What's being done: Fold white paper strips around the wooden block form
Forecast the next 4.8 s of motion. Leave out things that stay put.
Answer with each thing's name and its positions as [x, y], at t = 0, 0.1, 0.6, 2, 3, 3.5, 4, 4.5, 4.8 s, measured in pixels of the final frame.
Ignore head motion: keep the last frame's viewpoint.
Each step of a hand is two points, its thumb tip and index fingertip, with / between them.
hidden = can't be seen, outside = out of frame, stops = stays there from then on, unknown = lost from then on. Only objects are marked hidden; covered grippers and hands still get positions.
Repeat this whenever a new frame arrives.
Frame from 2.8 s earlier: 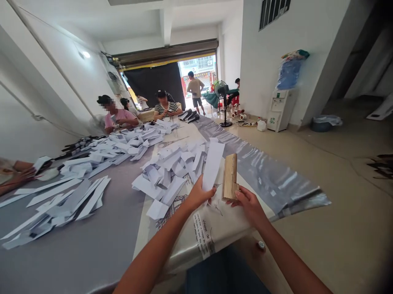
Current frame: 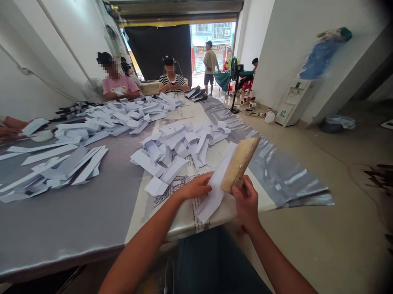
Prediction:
wooden block form: [240, 165] [243, 167] [248, 164] [226, 159] [205, 157] [201, 163] stops
white paper strip: [217, 185] [219, 185] [222, 186] [205, 158] [195, 162] [196, 175] [202, 191] [203, 187] [206, 187]
left hand: [210, 191]/[222, 180] [209, 191]/[221, 183] [215, 194]/[218, 195] [205, 181]/[215, 171] [197, 163]/[211, 162] [196, 162]/[211, 161] [195, 160]/[211, 159] [193, 159]/[207, 156] [195, 159]/[210, 158]
right hand: [232, 187]/[235, 177] [233, 186]/[236, 178] [235, 185]/[238, 177] [213, 181]/[214, 168] [207, 175]/[210, 156] [206, 181]/[201, 167] [208, 186]/[203, 171] [206, 192]/[205, 171] [207, 188]/[207, 170]

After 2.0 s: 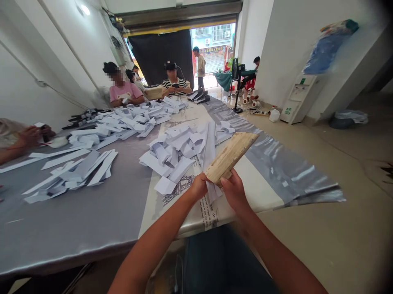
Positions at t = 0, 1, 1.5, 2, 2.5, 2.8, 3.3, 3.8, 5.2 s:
wooden block form: [231, 157] [211, 156] [206, 161] [206, 161] [203, 161] [206, 162] [209, 162] [212, 163] [216, 162]
white paper strip: [210, 157] [201, 160] [202, 173] [208, 188] [210, 184] [212, 184] [223, 177] [215, 186] [211, 189]
left hand: [212, 179]/[220, 169] [202, 162]/[216, 160] [202, 161]/[216, 159] [201, 159]/[216, 157] [199, 158]/[212, 155] [200, 158]/[215, 156] [205, 159]/[216, 155] [206, 161]/[219, 158] [201, 158]/[218, 159]
right hand: [219, 178]/[219, 166] [213, 172]/[215, 154] [212, 179]/[207, 165] [214, 183]/[209, 169] [212, 189]/[211, 168] [213, 185]/[212, 168] [221, 177]/[222, 167] [227, 179]/[226, 177] [223, 189]/[224, 184]

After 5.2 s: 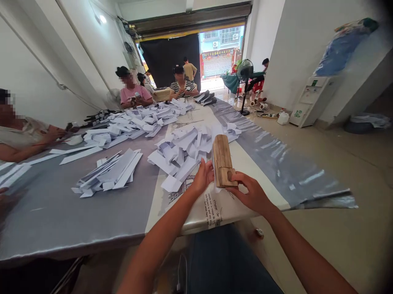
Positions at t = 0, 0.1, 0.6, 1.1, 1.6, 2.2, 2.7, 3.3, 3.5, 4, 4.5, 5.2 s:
wooden block form: [223, 162] [227, 156] [224, 148] [222, 151] [223, 151] [230, 147] [227, 149] [213, 159] [212, 160] [213, 170] [218, 177] [218, 189]
white paper strip: [217, 187] [220, 184] [215, 138] [212, 140] [211, 144] [224, 137] [221, 140] [208, 129] [205, 129] [210, 135] [221, 142] [223, 163]
left hand: [208, 157]/[225, 159] [207, 158]/[218, 154] [223, 170]/[222, 159] [219, 171]/[224, 162] [224, 176]/[234, 164] [217, 166]/[221, 166] [217, 164]/[219, 176] [210, 158]/[217, 160] [205, 156]/[216, 157] [219, 164]/[219, 163] [224, 169]/[225, 168] [226, 173]/[232, 175]
right hand: [229, 188]/[230, 183] [230, 182]/[232, 175] [226, 172]/[232, 163] [225, 171]/[231, 163] [228, 172]/[233, 162] [226, 172]/[231, 165] [225, 173]/[228, 167] [218, 183]/[216, 180] [218, 186]/[216, 183] [227, 161]/[226, 155] [225, 146]/[220, 144] [236, 167]/[217, 161]

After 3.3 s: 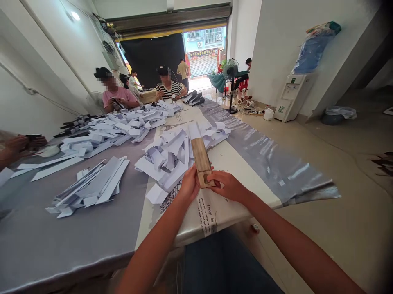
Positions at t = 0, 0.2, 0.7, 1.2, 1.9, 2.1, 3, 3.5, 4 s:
wooden block form: [202, 163] [201, 164] [203, 175] [208, 181] [210, 194] [210, 195] [205, 193] [204, 189] [208, 200]
white paper strip: [195, 132] [192, 132] [197, 138] [209, 145] [213, 167] [213, 168] [212, 169] [213, 180] [223, 184]
left hand: [199, 163]/[207, 163] [193, 160]/[205, 160] [209, 168]/[209, 166] [214, 173]/[215, 171] [216, 177]/[223, 178] [213, 172]/[225, 179] [203, 167]/[223, 182] [202, 166]/[220, 177] [218, 179]/[228, 205]
right hand: [210, 187]/[207, 184] [210, 190]/[207, 187] [216, 164]/[215, 158] [213, 149]/[208, 147] [225, 170]/[206, 166] [225, 174]/[206, 168] [216, 161]/[208, 152] [221, 175]/[211, 158] [233, 181]/[221, 173]

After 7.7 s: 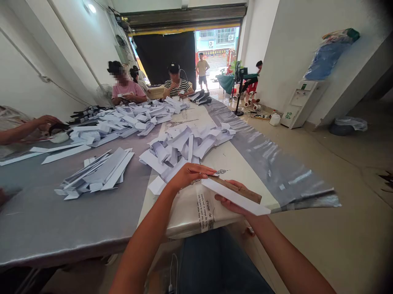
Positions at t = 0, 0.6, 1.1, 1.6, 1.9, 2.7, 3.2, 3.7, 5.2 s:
wooden block form: [235, 189] [226, 192] [219, 194] [224, 193] [226, 191] [217, 190] [215, 189] [205, 189] [209, 191]
white paper strip: [230, 195] [218, 187] [212, 169] [215, 167] [215, 168] [218, 167] [213, 165] [202, 163] [201, 171]
left hand: [209, 176]/[213, 174] [209, 165]/[212, 157] [208, 167]/[207, 166] [211, 166]/[211, 171] [212, 167]/[206, 175] [212, 168]/[215, 164] [211, 166]/[208, 165] [198, 162]/[201, 167] [198, 163]/[211, 166]

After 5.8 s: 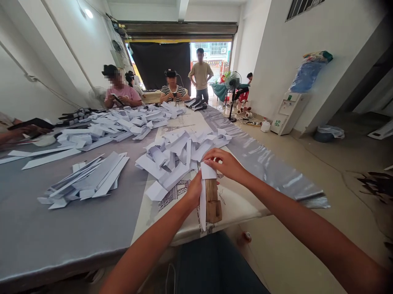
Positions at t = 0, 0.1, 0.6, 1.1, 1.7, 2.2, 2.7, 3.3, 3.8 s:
wooden block form: [212, 197] [211, 196] [213, 197] [212, 198] [209, 195] [211, 197] [204, 195] [202, 194] [205, 196]
white paper strip: [206, 174] [205, 174] [205, 176] [203, 178] [201, 175] [202, 196] [204, 169] [206, 171] [207, 174]
left hand: [203, 167]/[214, 174] [204, 167]/[214, 174] [202, 168]/[213, 174] [197, 167]/[213, 174] [196, 166]/[211, 173] [192, 168]/[199, 166] [201, 164]/[212, 171] [205, 167]/[214, 173] [206, 170]/[215, 177]
right hand: [207, 161]/[203, 161] [204, 162]/[203, 163] [205, 164]/[202, 167] [201, 168]/[200, 170] [198, 164]/[191, 162] [196, 164]/[185, 163] [199, 152]/[189, 159] [201, 156]/[198, 171] [200, 168]/[195, 172]

